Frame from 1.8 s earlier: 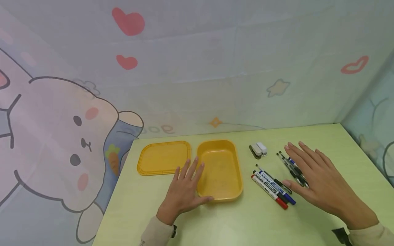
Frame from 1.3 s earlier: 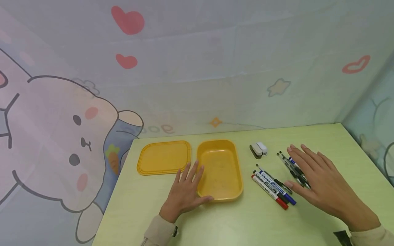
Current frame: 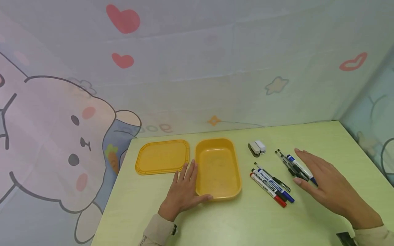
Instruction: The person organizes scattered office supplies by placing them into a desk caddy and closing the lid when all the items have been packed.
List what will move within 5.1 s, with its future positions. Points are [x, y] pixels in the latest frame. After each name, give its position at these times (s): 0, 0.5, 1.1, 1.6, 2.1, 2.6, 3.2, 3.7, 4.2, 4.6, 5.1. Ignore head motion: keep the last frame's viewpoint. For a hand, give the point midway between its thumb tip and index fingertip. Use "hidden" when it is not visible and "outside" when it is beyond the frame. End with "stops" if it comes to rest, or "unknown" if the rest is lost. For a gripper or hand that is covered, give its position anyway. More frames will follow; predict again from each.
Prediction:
clear gel pen with black grip: [273, 177] [273, 177] [273, 177] [273, 177] [273, 177] [273, 177] [271, 174] [271, 172] [271, 171] [272, 172] [267, 171]
right hand: [288, 163] [288, 163] [293, 162] [292, 163] [285, 164] [284, 168] [280, 163] [279, 159] [281, 161] [283, 166] [281, 168]

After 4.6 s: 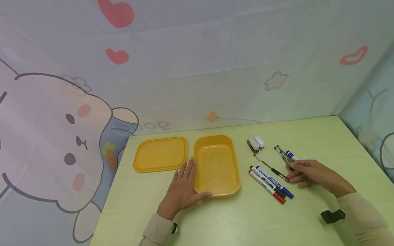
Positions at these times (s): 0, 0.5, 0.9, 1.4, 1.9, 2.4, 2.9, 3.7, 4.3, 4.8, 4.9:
clear gel pen with black grip: [272, 169] [266, 168] [264, 167] [261, 165] [261, 166] [262, 164] [269, 161] [275, 156] [281, 154] stops
right hand: [282, 163] [280, 164] [276, 162] [270, 165] [271, 169] [272, 165] [277, 157] [280, 150] [285, 145] [283, 146] [282, 147]

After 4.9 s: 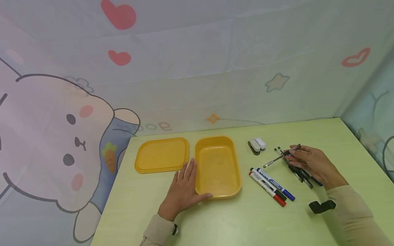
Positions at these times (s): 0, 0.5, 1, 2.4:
clear gel pen with black grip: [282, 156] [280, 157] [278, 157] [263, 155]
right hand: [283, 148] [281, 148] [277, 147] [262, 143]

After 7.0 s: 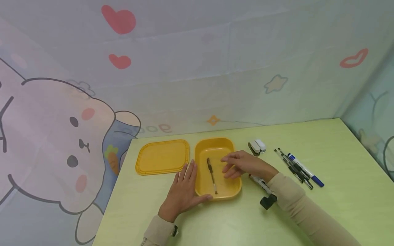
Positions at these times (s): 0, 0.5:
right hand: [220, 158] [228, 156]

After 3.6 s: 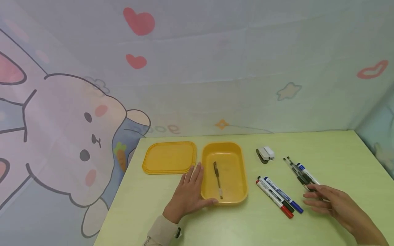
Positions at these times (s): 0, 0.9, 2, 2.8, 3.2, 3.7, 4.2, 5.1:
right hand: [301, 182] [305, 186] [309, 188] [311, 190] [310, 189] [307, 187] [304, 188] [302, 192]

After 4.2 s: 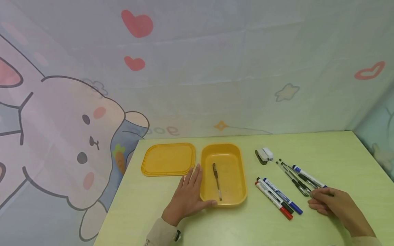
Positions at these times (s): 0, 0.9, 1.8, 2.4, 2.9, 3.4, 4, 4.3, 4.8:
clear gel pen with black grip: [297, 179] [295, 183] [294, 183] [293, 183] [293, 182] [296, 179] [300, 177] [303, 176] [311, 180]
right hand: [303, 188] [301, 193] [300, 192] [300, 190] [302, 189] [302, 190] [307, 182] [314, 173] [317, 167]

